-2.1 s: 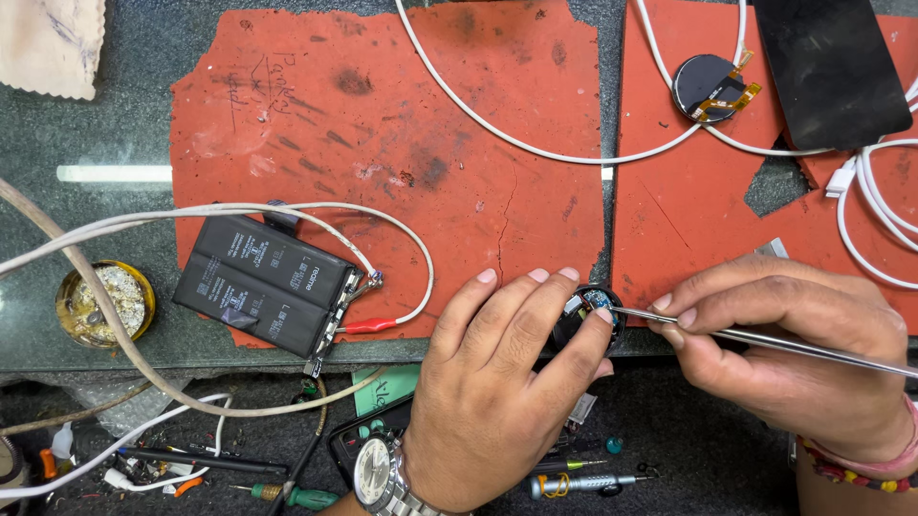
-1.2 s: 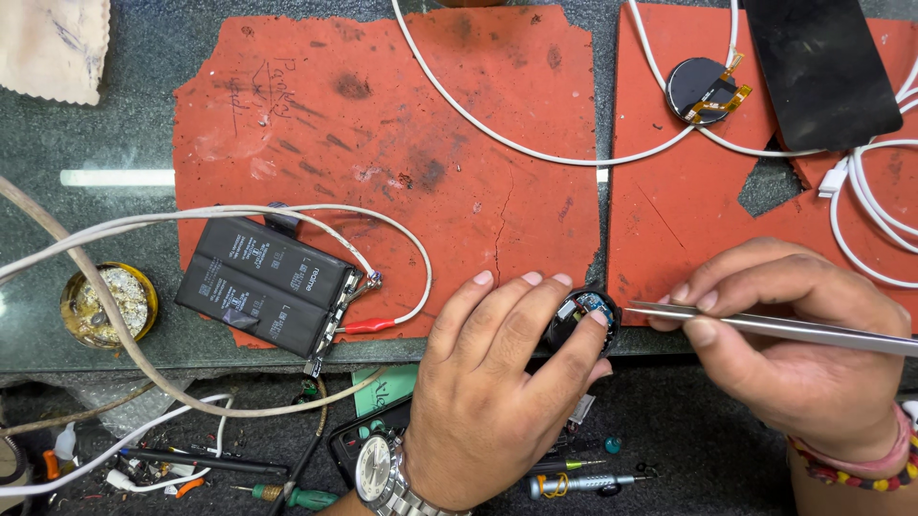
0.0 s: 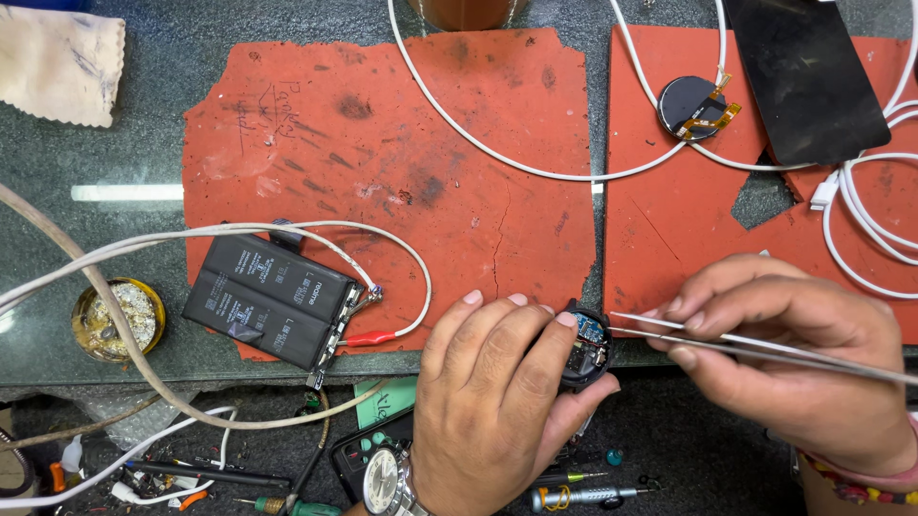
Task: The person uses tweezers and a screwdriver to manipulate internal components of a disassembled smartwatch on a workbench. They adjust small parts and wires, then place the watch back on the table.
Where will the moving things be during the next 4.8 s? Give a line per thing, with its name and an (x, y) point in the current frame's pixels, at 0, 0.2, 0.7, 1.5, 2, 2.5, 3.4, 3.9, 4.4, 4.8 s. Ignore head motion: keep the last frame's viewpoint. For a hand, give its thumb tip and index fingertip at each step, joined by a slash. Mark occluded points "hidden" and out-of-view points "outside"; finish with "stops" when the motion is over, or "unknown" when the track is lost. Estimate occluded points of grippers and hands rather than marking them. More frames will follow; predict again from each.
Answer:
long metal tweezers: (775, 353) (763, 372) (761, 372) (765, 363) (761, 371) (756, 371) (753, 371) (755, 369) (752, 373) (748, 376)
right hand: (685, 351)/(689, 324) (670, 366)/(671, 344) (664, 363)/(665, 341) (665, 350)/(671, 335) (658, 358)/(665, 336) (656, 357)/(663, 339) (653, 355)/(659, 333) (651, 350)/(659, 331) (648, 355)/(657, 335) (644, 354)/(655, 338)

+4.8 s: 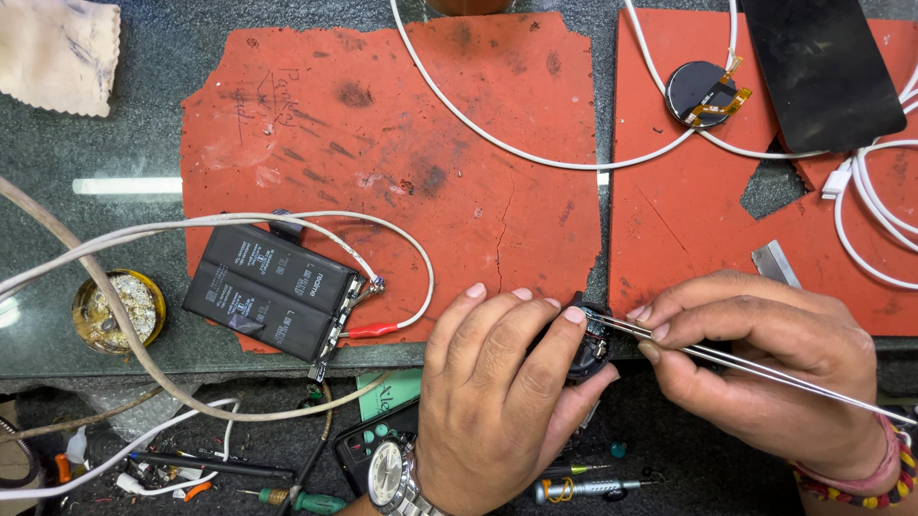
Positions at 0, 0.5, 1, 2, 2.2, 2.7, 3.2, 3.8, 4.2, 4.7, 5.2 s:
long metal tweezers: (755, 368) (752, 370) (749, 372) (758, 363) (762, 354) (779, 362) (795, 357) (755, 370) stops
right hand: (649, 347)/(660, 330) (649, 352)/(660, 332) (646, 352)/(661, 335) (654, 342)/(668, 324) (666, 347)/(673, 324) (683, 344)/(692, 331) (697, 352)/(694, 328) (651, 358)/(677, 348) (645, 350)/(671, 344) stops

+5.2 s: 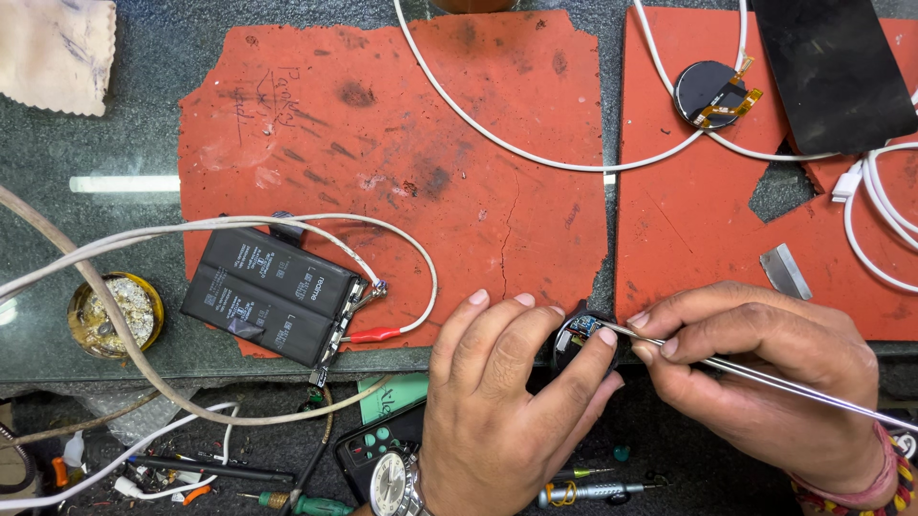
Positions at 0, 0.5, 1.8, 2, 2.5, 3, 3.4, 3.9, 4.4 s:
long metal tweezers: (757, 376) (756, 374) (755, 382) (758, 382) (761, 384) (757, 387) (756, 390) (754, 388) (772, 354)
left hand: (610, 387)/(609, 337) (611, 387)/(609, 336) (610, 386)/(592, 327) (609, 384)/(589, 324) (605, 385)/(584, 324) (597, 391)/(581, 330) (597, 391)/(582, 327) (598, 391)/(582, 325) (594, 383)/(576, 320)
right hand: (650, 357)/(674, 349) (652, 357)/(674, 348) (645, 358)/(671, 348) (643, 356)/(669, 347) (644, 357)/(669, 349) (641, 364)/(673, 353) (635, 363)/(663, 357) (630, 360)/(660, 356) (662, 357)/(685, 345)

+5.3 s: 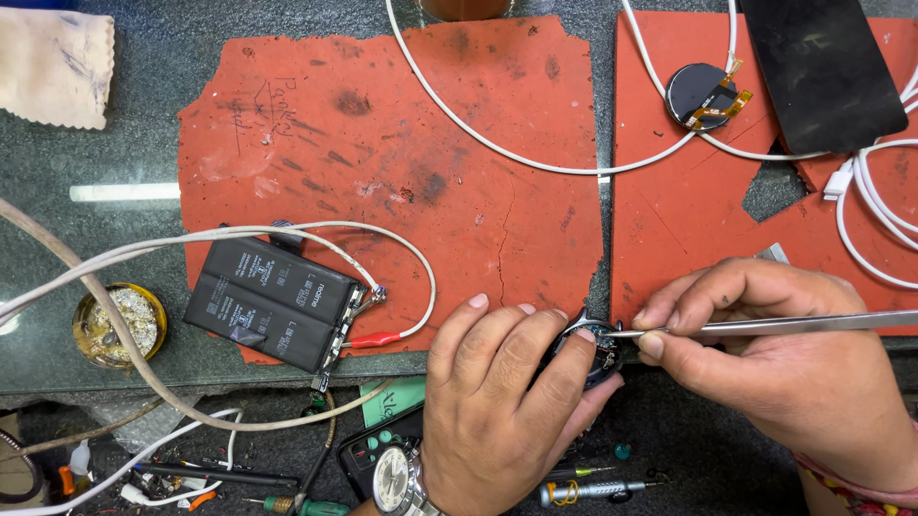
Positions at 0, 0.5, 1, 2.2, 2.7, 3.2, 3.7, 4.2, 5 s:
long metal tweezers: (775, 327) (774, 327) (770, 358) (756, 405) (746, 415) (756, 409) (747, 401) (746, 397) (755, 393)
right hand: (658, 344)/(677, 338) (655, 344)/(675, 335) (659, 358)/(685, 347) (621, 364)/(657, 361) (616, 372)/(642, 362) (620, 363)/(657, 360) (619, 363)/(654, 360) (620, 357)/(653, 356) (627, 355)/(661, 354)

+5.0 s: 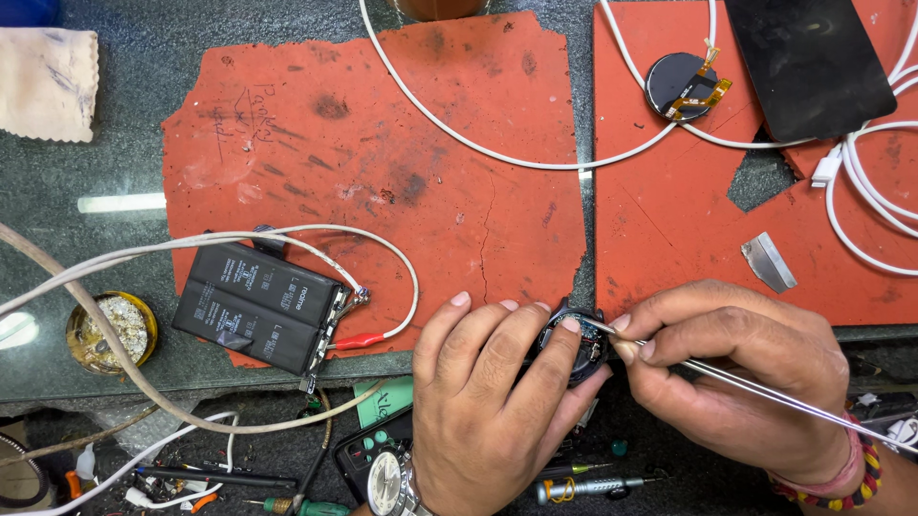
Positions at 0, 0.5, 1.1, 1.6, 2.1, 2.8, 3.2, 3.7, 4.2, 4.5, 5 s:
long metal tweezers: (752, 386) (747, 387) (745, 391) (745, 388) (756, 387) (738, 394) (756, 390) (747, 387) (734, 389) stops
right hand: (623, 351)/(656, 348) (620, 357)/(649, 350) (617, 359)/(647, 352) (615, 352)/(646, 351) (621, 349)/(655, 348) (613, 354)/(640, 356) (622, 350)/(654, 352) (616, 351)/(648, 349) (611, 352)/(639, 352) stops

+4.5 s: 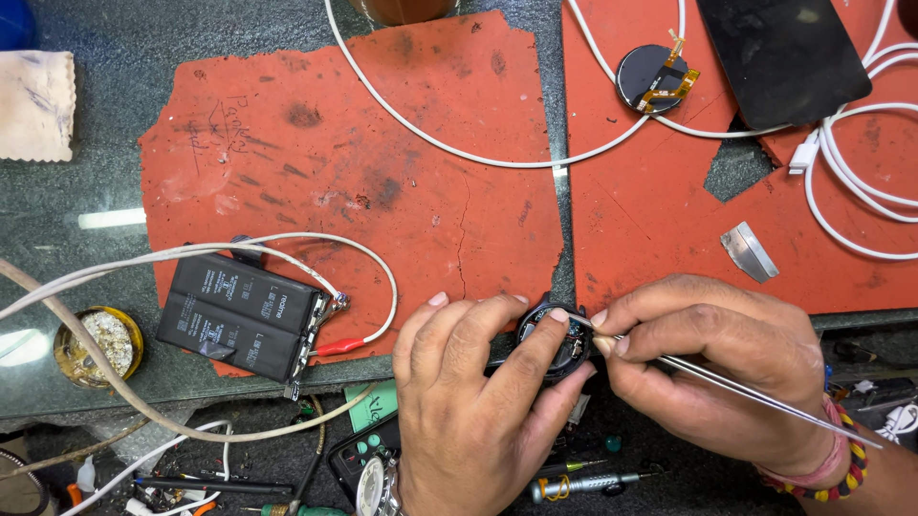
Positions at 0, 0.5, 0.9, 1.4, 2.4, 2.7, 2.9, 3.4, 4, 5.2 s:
long metal tweezers: (727, 383) (722, 384) (725, 382) (732, 381) (743, 353) (742, 353) (742, 353) (742, 353) (755, 330) (756, 253)
opened round black smartwatch body: (552, 340) (552, 341) (553, 340) (556, 340) (555, 337) (555, 337) (555, 337) (555, 336) (554, 329) (553, 296)
left hand: (584, 380)/(557, 316) (579, 374)/(547, 312) (581, 375)/(551, 321) (582, 375)/(553, 318) (582, 372)/(555, 315) (582, 372)/(565, 322) (584, 372)/(567, 321) (584, 373)/(566, 322) (581, 365)/(565, 317) (576, 332)/(563, 287)
right hand: (603, 350)/(629, 344) (601, 349)/(627, 349) (606, 349)/(631, 348) (608, 347)/(634, 343) (615, 337)/(635, 328) (615, 338)/(635, 329) (617, 339)/(635, 329) (615, 335)/(636, 327) (633, 322)/(657, 317) (658, 260)/(667, 249)

